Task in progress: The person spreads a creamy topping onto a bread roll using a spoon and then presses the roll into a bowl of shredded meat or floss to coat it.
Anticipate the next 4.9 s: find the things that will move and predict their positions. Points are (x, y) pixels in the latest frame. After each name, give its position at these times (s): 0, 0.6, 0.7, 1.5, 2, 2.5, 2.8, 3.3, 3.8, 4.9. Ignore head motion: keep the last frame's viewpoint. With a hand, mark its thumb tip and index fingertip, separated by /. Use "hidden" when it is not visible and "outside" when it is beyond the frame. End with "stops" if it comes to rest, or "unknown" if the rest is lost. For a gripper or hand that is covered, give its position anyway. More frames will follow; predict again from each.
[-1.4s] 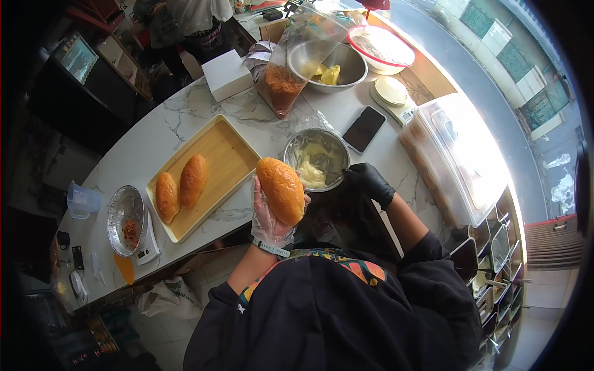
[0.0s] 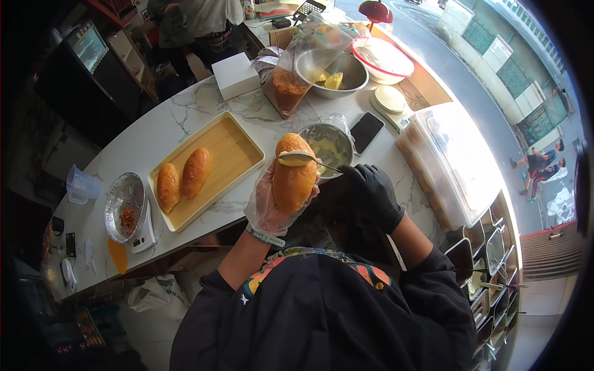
golden oval bread roll: (293, 173) (293, 167) (293, 164) (287, 162) (277, 175) (282, 170) (282, 172) stops
metal spoon: (317, 162) (336, 148) (332, 152) (346, 145) (341, 155) (338, 153) (338, 157) (337, 156) (337, 152) (335, 152)
left hand: (274, 159)/(303, 152) (274, 148)/(301, 143) (274, 147)/(299, 141) (268, 148)/(289, 141) (262, 163)/(284, 154) (270, 158)/(292, 150) (270, 163)/(293, 155) (272, 164)/(291, 156) stops
right hand: (349, 185)/(343, 169) (354, 159)/(351, 152) (354, 163)/(352, 158) (362, 164)/(360, 154) (352, 168)/(349, 163) (352, 176)/(353, 164) (348, 179)/(351, 169) (348, 181)/(352, 173) (347, 178)/(348, 170) (347, 176)/(348, 168)

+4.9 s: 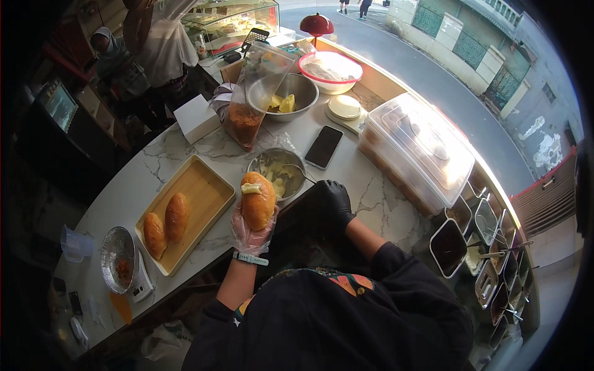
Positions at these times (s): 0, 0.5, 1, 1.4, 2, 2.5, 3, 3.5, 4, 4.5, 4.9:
golden oval bread roll: (258, 201) (260, 201) (256, 202) (252, 202) (254, 201) (250, 201) (258, 204) (251, 205) (261, 208) (247, 210) (247, 210)
metal spoon: (301, 172) (279, 186) (276, 185) (274, 199) (273, 169) (273, 208) (268, 178) (282, 164) (274, 185) (274, 181) (277, 214)
left hand: (240, 196)/(256, 185) (241, 193)/(261, 182) (235, 198)/(255, 185) (232, 196)/(251, 183) (231, 196)/(246, 182) (228, 194)/(248, 179) (237, 198)/(252, 183) (231, 200)/(248, 182) (242, 204)/(259, 187) (226, 211)/(246, 194) (225, 207)/(244, 192)
right hand: (317, 192)/(316, 184) (300, 182)/(304, 182) (293, 183)/(297, 184) (295, 193)/(302, 193) (295, 170)/(299, 167) (296, 198)/(297, 195) (289, 178)/(293, 173) (300, 164)/(302, 168) (297, 179)/(299, 179) (295, 177)/(296, 185) (297, 196)/(299, 199)

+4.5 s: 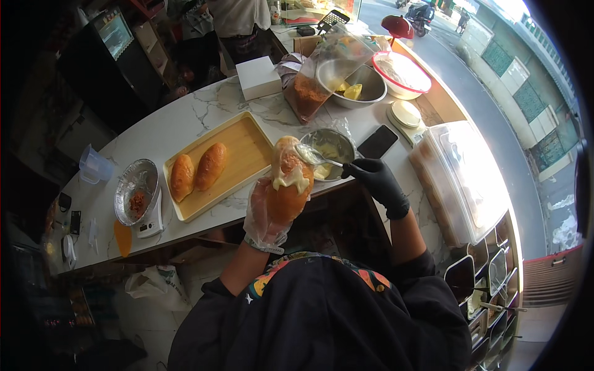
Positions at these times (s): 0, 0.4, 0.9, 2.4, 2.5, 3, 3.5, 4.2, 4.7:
golden oval bread roll: (290, 180) (289, 180) (300, 182) (284, 171) (283, 171) (297, 177) (299, 179) (297, 179) (277, 168)
metal spoon: (325, 160) (320, 193) (320, 155) (303, 186) (304, 189) (314, 137) (311, 144) (301, 188) (318, 198)
left hand: (269, 174)/(293, 164) (268, 171)/(292, 161) (281, 170)/(300, 163) (265, 159)/(286, 148) (262, 162)/(282, 152) (276, 162)/(297, 153) (279, 165)/(299, 154) (264, 165)/(300, 156) (244, 159)/(274, 146)
right hand: (348, 163)/(345, 171) (346, 182)/(345, 186) (341, 155)/(349, 158) (325, 187)/(330, 187) (331, 183)/(335, 187) (334, 135)/(345, 145) (332, 137)/(340, 129) (313, 166)/(323, 163) (341, 191)/(341, 182)

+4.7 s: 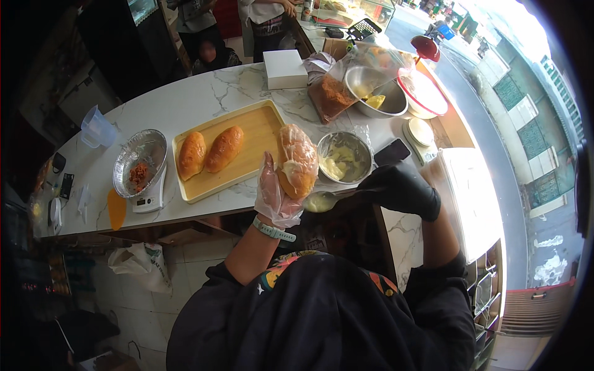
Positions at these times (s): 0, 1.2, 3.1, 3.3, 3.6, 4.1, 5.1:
golden oval bread roll: (298, 161) (265, 139) (253, 133) (253, 130) (242, 126) (261, 123) (280, 141)
metal spoon: (338, 198) (260, 150) (303, 157) (314, 137) (290, 149) (307, 149) (311, 164)
left hand: (266, 147)/(297, 139) (228, 147)/(250, 121) (254, 135)/(241, 122) (280, 134)/(239, 124) (271, 127)/(237, 126) (239, 122)/(252, 109) (254, 134)/(271, 122)
right hand: (362, 194)/(362, 185) (264, 123)/(269, 105) (333, 176)/(334, 169) (337, 167)/(337, 157) (321, 175)/(318, 163) (339, 159)/(331, 154) (342, 170)/(338, 163)

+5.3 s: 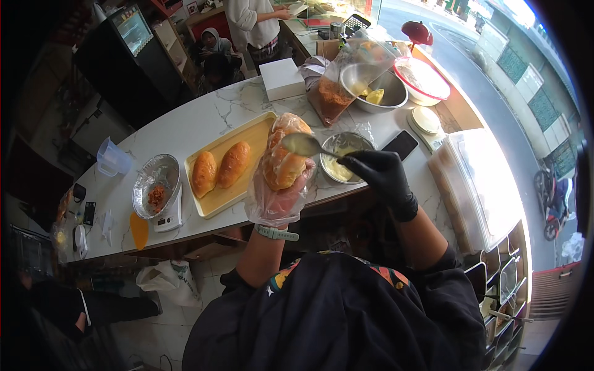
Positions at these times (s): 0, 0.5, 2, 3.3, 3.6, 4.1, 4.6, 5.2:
golden oval bread roll: (287, 152) (297, 161) (295, 176) (281, 176) (283, 176) (284, 172) (292, 180) (300, 181)
metal spoon: (322, 150) (324, 163) (331, 151) (314, 159) (320, 146) (307, 180) (309, 173) (300, 138)
left hand: (284, 149)/(291, 136) (280, 158)/(295, 146) (272, 166)/(291, 153) (259, 174)/(279, 162) (266, 176)/(283, 162) (259, 171)/(278, 156) (270, 172)/(290, 159) (270, 169)/(296, 156)
right hand: (351, 157)/(348, 151) (355, 161)/(350, 158) (353, 159)/(351, 158) (341, 162)/(334, 164) (344, 155)/(337, 156) (336, 173)/(330, 177) (338, 156)/(336, 160) (314, 128)/(320, 127)

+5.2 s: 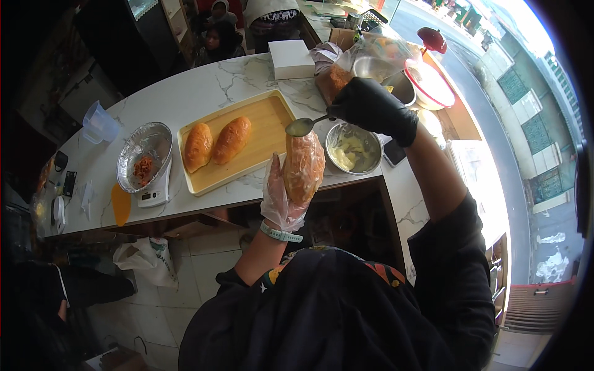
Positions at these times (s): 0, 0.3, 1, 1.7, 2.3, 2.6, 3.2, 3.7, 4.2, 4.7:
golden oval bread roll: (303, 166) (290, 158) (284, 153) (282, 152) (285, 157) (295, 164) (287, 166) (286, 164) (280, 157) (275, 148)
metal spoon: (315, 122) (301, 163) (303, 170) (306, 158) (306, 179) (331, 130) (332, 125) (332, 123) (328, 139) (309, 165)
left hand: (273, 151)/(302, 140) (255, 149)/(286, 136) (265, 142)/(283, 132) (301, 168)/(286, 143) (280, 159)/(289, 143) (288, 168)/(297, 150) (289, 172)/(292, 156) (299, 176)/(294, 153) (266, 155)/(291, 143) (270, 148)/(278, 129)
right hand: (331, 113)/(335, 113) (323, 153)/(327, 150) (334, 153)/(332, 151) (343, 156)/(338, 149) (343, 170)/(339, 163) (360, 134)/(355, 133) (360, 131)/(349, 133) (353, 121)/(355, 138) (347, 131)/(352, 148) (337, 156)/(340, 174)

